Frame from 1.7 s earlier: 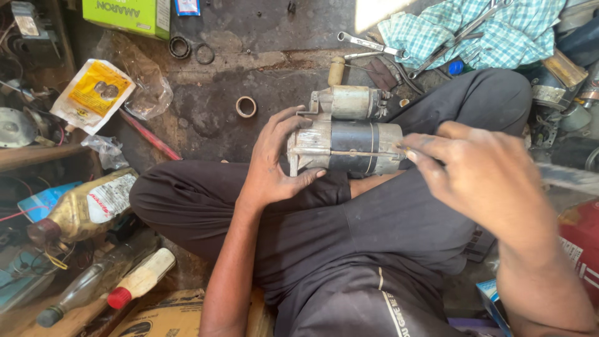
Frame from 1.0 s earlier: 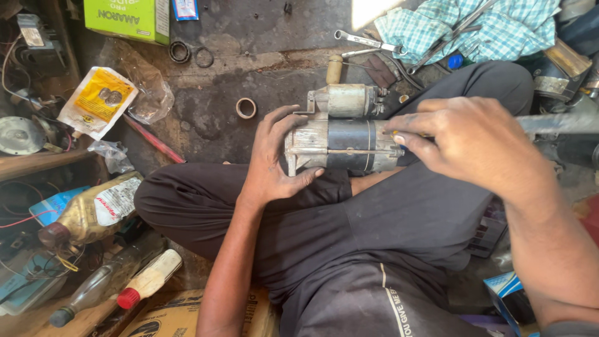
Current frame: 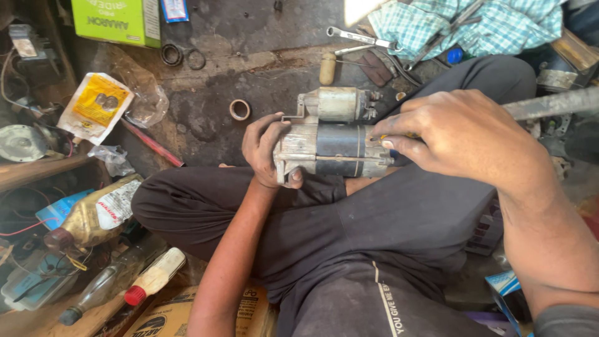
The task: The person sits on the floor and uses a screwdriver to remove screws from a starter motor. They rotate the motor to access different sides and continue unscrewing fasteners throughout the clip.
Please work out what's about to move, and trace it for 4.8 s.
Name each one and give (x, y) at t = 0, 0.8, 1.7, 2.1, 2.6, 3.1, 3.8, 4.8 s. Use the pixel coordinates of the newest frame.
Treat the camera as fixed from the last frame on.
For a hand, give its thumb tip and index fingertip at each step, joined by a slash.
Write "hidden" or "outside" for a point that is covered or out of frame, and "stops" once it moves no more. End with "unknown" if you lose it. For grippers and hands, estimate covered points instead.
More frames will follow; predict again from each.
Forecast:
starter motor: (335, 141) (335, 140) (334, 144) (335, 144) (336, 146) (333, 143) (336, 143) (363, 169)
long metal blade with yellow end: (519, 110) (528, 106) (532, 139) (526, 143) (533, 144) (524, 153) (535, 188) (453, 246)
left hand: (305, 166)/(285, 124) (305, 168)/(285, 124) (304, 168)/(285, 123) (303, 168)/(285, 123) (303, 168)/(284, 123) (303, 167)/(284, 121) (303, 164)/(286, 119) (344, 168)/(321, 131)
right hand: (393, 150)/(381, 135) (400, 144)/(387, 128) (401, 152)/(388, 134) (392, 146)/(384, 131) (399, 154)/(383, 135) (392, 160)/(382, 142) (404, 149)/(404, 131) (426, 176)/(423, 150)

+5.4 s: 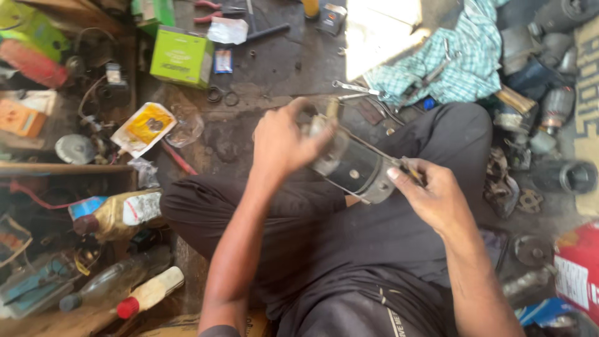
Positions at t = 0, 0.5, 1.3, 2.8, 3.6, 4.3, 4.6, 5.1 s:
starter motor: (352, 163) (331, 154) (321, 148) stops
long metal blade with yellow end: (414, 174) (414, 197) (416, 254) (407, 244) (431, 168) (414, 146) (424, 147) (414, 140)
left hand: (336, 126)/(312, 111) (304, 108)/(300, 108) (293, 111)/(293, 101) (291, 111)/(292, 101) (290, 113)/(293, 103) stops
right hand: (394, 174)/(395, 168) (369, 150)/(369, 150) (335, 190)/(340, 181) (329, 182)/(335, 173) (351, 160)/(351, 145) (343, 156)/(339, 140) (354, 158)/(350, 142) (343, 157)/(340, 141)

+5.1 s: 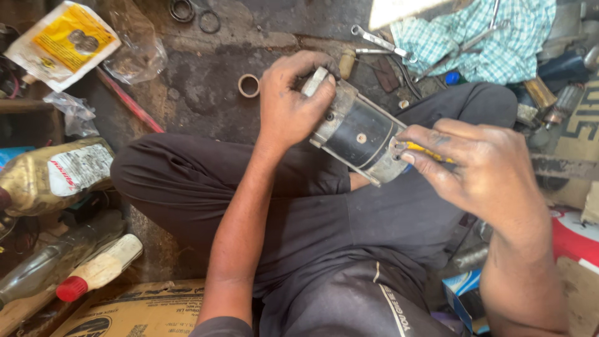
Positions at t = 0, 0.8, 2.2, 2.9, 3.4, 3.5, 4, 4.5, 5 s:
starter motor: (359, 133) (359, 133) (361, 136) (369, 128) (373, 127) (371, 128) (367, 125) stops
long metal blade with yellow end: (543, 167) (554, 176) (518, 254) (494, 259) (506, 265) (525, 270) (462, 218) (468, 210) (467, 207)
left hand: (328, 82)/(329, 66) (329, 84)/(330, 69) (331, 82)/(328, 66) (323, 95)/(320, 79) (318, 90)/(326, 83) (299, 87)/(323, 86) (283, 91)/(321, 88) stops
right hand: (409, 158)/(407, 135) (418, 169)/(415, 147) (403, 188)/(410, 182) (410, 160)/(419, 152) (414, 162)/(424, 158) (414, 169)/(427, 159) (351, 166)/(357, 153) (348, 163)/(352, 149) (346, 160)/(352, 152)

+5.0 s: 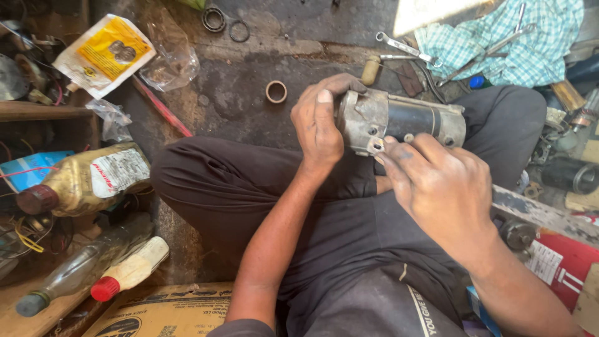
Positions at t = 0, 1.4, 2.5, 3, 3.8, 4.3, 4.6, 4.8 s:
starter motor: (401, 120) (402, 110) (390, 132) (392, 139) (394, 135) (393, 134) (396, 135) (397, 138)
long metal blade with yellow end: (507, 201) (515, 185) (542, 168) (544, 128) (535, 97) (522, 93) (529, 91) (526, 97)
right hand: (380, 156)/(386, 148) (393, 135)/(403, 128) (407, 121)/(420, 111) (385, 125)/(392, 107) (391, 118)/(396, 108) (384, 116)/(392, 102) (383, 119)/(391, 105) (386, 121)/(396, 108)

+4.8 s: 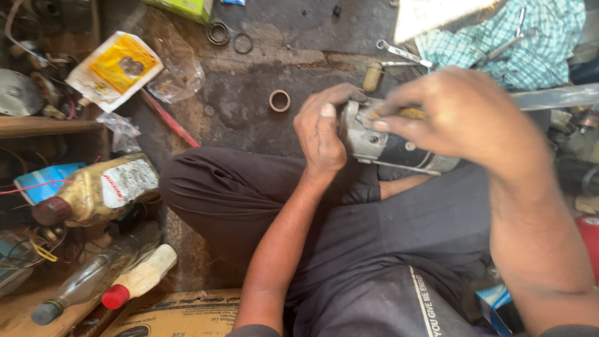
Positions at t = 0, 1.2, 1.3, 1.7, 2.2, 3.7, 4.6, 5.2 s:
starter motor: (398, 144) (389, 143) (392, 144) (384, 139) (381, 139) (376, 140) (380, 138) (386, 140)
long metal blade with yellow end: (528, 101) (544, 117) (547, 120) (525, 128) (519, 139) (515, 146) (525, 141) (537, 142)

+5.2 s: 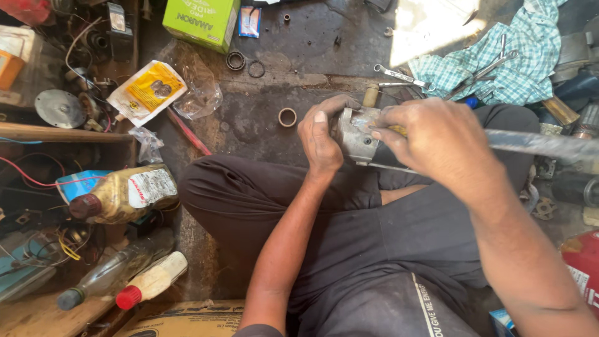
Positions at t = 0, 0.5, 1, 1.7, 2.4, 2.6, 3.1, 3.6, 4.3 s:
starter motor: (377, 146) (388, 151) (389, 150) (389, 147) (395, 153) (392, 150) (392, 145) (396, 148) (395, 152)
long metal blade with yellow end: (502, 140) (520, 154) (525, 159) (527, 138) (531, 144) (538, 143) (527, 133) (531, 124) (535, 110)
right hand: (381, 140)/(384, 126) (391, 136)/(399, 122) (391, 140)/(398, 127) (391, 141)/(399, 125) (384, 139)/(393, 125) (388, 141)/(395, 125) (389, 139)/(394, 125) (387, 129)/(392, 110) (393, 140)/(395, 121)

